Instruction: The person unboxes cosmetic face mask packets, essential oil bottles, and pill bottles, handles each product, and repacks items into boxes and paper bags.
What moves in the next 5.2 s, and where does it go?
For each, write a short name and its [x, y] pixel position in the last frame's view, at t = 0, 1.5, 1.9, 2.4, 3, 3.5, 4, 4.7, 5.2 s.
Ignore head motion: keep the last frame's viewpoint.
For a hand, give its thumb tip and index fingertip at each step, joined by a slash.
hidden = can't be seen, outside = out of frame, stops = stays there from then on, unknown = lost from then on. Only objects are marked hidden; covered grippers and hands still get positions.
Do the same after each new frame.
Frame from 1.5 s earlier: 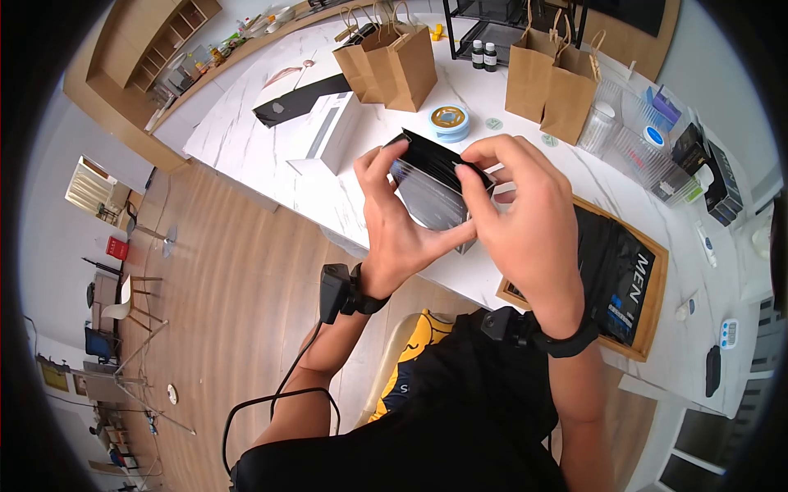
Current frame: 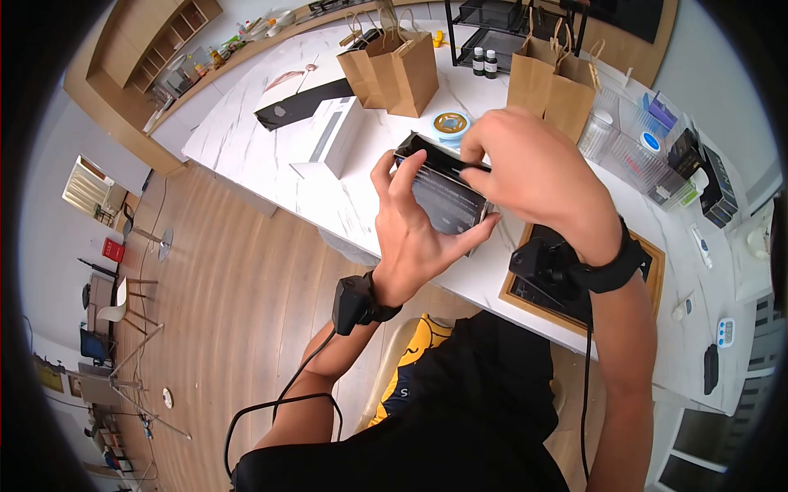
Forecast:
black MEN mask box: [443, 191] [447, 194] [444, 192] [445, 191] [461, 189] [446, 190] [538, 243] [732, 268] [726, 266]
left hand: [486, 219]/[418, 146] [487, 220]/[393, 140] [487, 220]/[397, 153] [481, 221]/[419, 160] [494, 245]/[413, 168] [380, 203]/[466, 195] [440, 248]/[508, 253] [463, 245]/[458, 231] [455, 240]/[451, 231]
right hand: [471, 167]/[478, 154] [513, 186]/[521, 217] [467, 177]/[463, 154] [465, 178]/[466, 165] [495, 187]/[498, 169] [527, 221]/[538, 200] [613, 271]/[595, 249] [745, 267]/[740, 266] [715, 193]/[735, 191]

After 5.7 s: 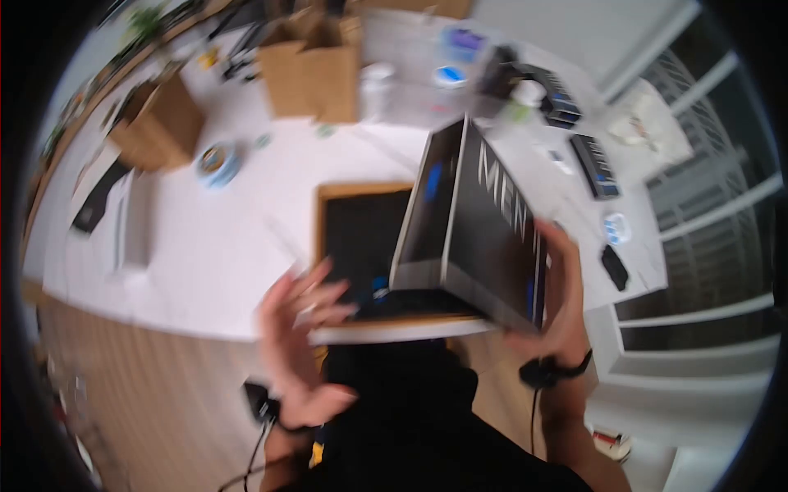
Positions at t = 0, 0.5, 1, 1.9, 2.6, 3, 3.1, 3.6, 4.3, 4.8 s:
black MEN mask box: [474, 228] [239, 367] [257, 342] [286, 311] [218, 320] stops
stack of black MEN mask packets: [457, 246] [457, 246] [457, 246] [457, 246] [437, 242] [423, 252] [426, 252] [431, 241] [514, 224] [536, 272]
left hand: [346, 394]/[275, 270] [315, 389]/[169, 297] [309, 357]/[265, 292] [311, 349]/[276, 296] [428, 340]/[395, 285] [423, 340]/[393, 302] [424, 338]/[396, 302] [422, 338]/[397, 303] [447, 346]/[398, 277] [502, 327]/[476, 248]
right hand: [499, 332]/[539, 220] [338, 365]/[333, 300] [313, 354]/[310, 303] [413, 292]/[418, 274] [436, 269]/[479, 232] [449, 263]/[470, 235] [447, 260]/[473, 232] [439, 266]/[445, 254] [500, 261]/[524, 233] [486, 305]/[495, 277]

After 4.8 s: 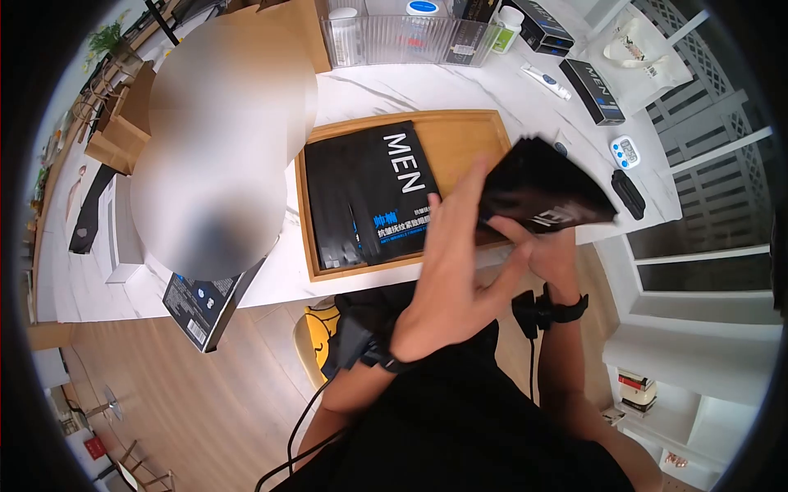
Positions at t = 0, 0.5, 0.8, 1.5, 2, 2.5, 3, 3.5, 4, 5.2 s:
stack of black MEN mask packets: [545, 191] [347, 252] [322, 256] [310, 256] [298, 266] [301, 248] [317, 234] [381, 177] [317, 219] [357, 182]
left hand: [515, 253]/[470, 161] [354, 344]/[382, 284] [329, 326]/[335, 274] [300, 332]/[321, 273] [314, 334]/[301, 285] [316, 318]/[298, 279] [307, 306]/[292, 273] [288, 296]/[279, 264] [277, 278]/[276, 250] [240, 260]/[246, 239]
right hand: [494, 234]/[501, 201] [370, 310]/[396, 187] [367, 260]/[372, 211] [365, 255]/[374, 241] [340, 292]/[356, 266] [358, 249]/[343, 224] [404, 185]/[392, 151] [410, 176]/[425, 139] [364, 228]/[377, 221] [413, 189]/[425, 135]

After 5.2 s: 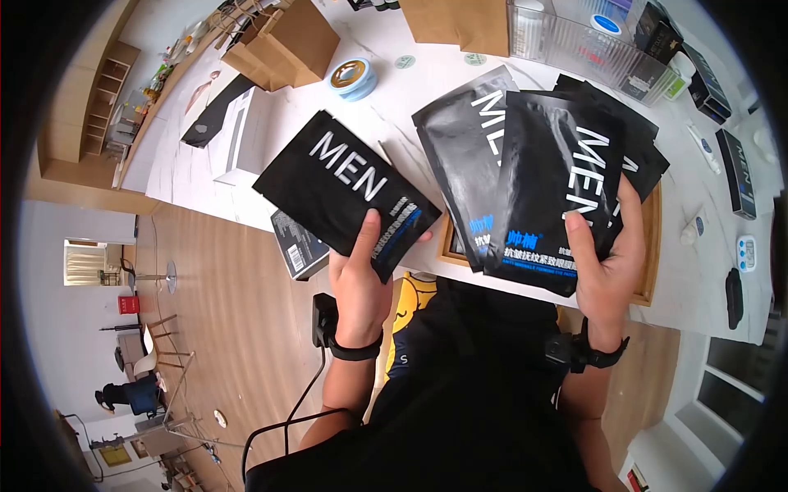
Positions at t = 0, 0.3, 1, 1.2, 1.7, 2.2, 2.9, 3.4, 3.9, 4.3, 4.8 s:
black MEN mask box: [299, 245] [299, 245] [299, 245] [299, 245] [299, 245] [299, 245] [299, 245] [332, 205] [333, 157] [322, 154] [310, 150]
stack of black MEN mask packets: [523, 184] [466, 194] [379, 183] [473, 191] [565, 190] [681, 236] [662, 240] [681, 252] [587, 120] [269, 239] [327, 236]
left hand: [375, 212]/[387, 193] [414, 226]/[394, 188] [377, 225]/[386, 196] [449, 245]/[438, 214] [526, 240]/[473, 175] [655, 248]/[653, 195] [617, 300]/[614, 191] [338, 264]/[283, 183] [388, 199]/[304, 173] [383, 205]/[315, 181] [395, 210]/[315, 195]
right hand: [573, 214]/[601, 164] [556, 224]/[577, 168] [576, 191]/[575, 187] [518, 225]/[527, 213] [543, 260]/[570, 232] [644, 257]/[684, 210] [644, 263]/[660, 238] [667, 261]/[684, 238] [567, 164]/[593, 110] [291, 282]/[288, 234] [353, 288]/[345, 222]

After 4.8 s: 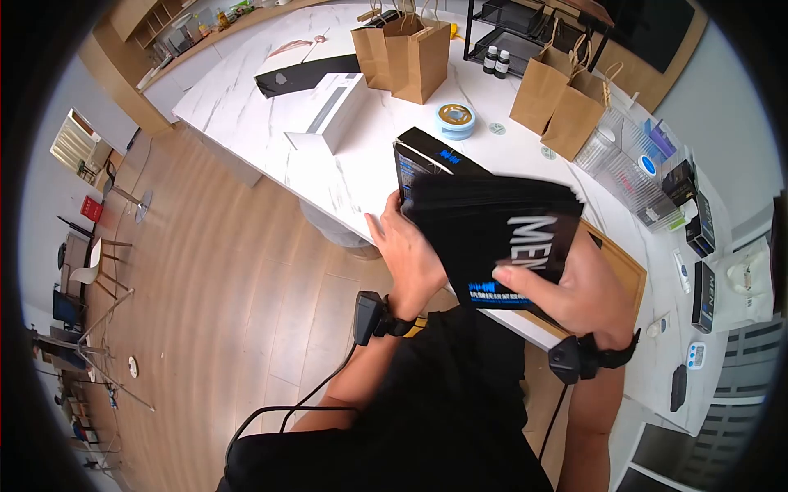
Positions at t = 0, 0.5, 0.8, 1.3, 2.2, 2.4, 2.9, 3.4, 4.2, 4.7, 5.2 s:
black MEN mask box: [428, 162] [435, 196] [429, 162] [445, 199] [468, 201] [459, 192] [469, 192] [477, 195] [484, 185] stops
stack of black MEN mask packets: [495, 237] [529, 174] [482, 197] [524, 185] [507, 65] [524, 71] [537, 70] [517, 84] [485, 158] [476, 157] [472, 158]
left hand: [460, 242]/[396, 199] [472, 250]/[397, 196] [472, 262]/[417, 190] [446, 160]/[434, 117] [429, 164]/[432, 157] [422, 159]/[424, 150] [407, 153]/[411, 137] [413, 149]/[416, 134] [436, 161]/[410, 128] [443, 162]/[423, 127] [440, 166]/[420, 128]
right hand: [506, 279]/[508, 234] [530, 212]/[526, 169] [515, 240]/[493, 186] [537, 223]/[524, 166] [500, 84]/[487, 70] [519, 88]/[505, 78] [526, 102]/[518, 87] [504, 125]/[502, 111] [527, 143]/[534, 118] [513, 149]/[523, 133] [498, 158]/[501, 150]

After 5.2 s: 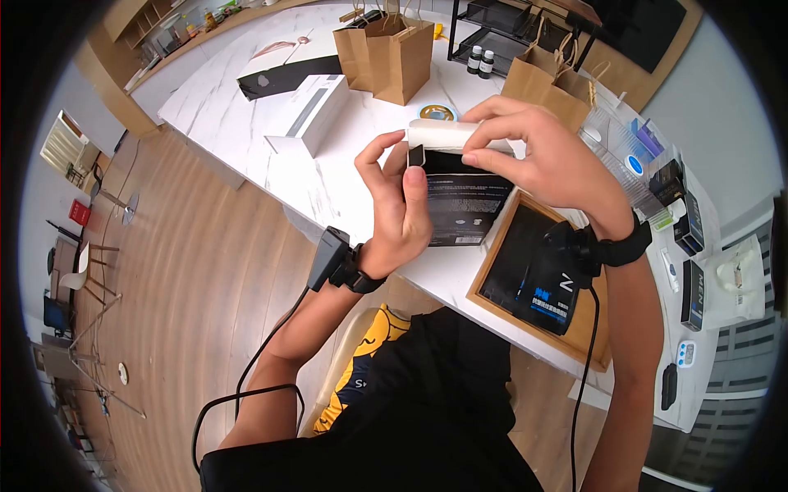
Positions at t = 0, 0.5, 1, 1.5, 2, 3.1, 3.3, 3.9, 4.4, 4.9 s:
black MEN mask box: [462, 191] [465, 194] [466, 195] [472, 197] [475, 194] [476, 200] [473, 199] [567, 198] [723, 277] [705, 291]
stack of black MEN mask packets: [449, 161] [453, 164] [450, 170] [451, 166] [482, 166] hidden hidden hidden hidden hidden
left hand: [416, 170]/[396, 130] [442, 177]/[404, 130] [460, 194]/[414, 131] [458, 195]/[406, 138] [453, 190]/[424, 153] [403, 161]/[422, 153] [447, 221]/[434, 189] [565, 243]/[558, 224] [486, 245]/[479, 206] [449, 229]/[445, 210]
right hand: [477, 160]/[480, 152] [476, 152]/[476, 148] [478, 154]/[484, 153] [482, 167]/[480, 161] [536, 121]/[507, 146] [521, 218]/[523, 163] [516, 216]/[518, 169] [594, 261]/[591, 236] [709, 332]/[724, 325] [696, 315]/[710, 313]

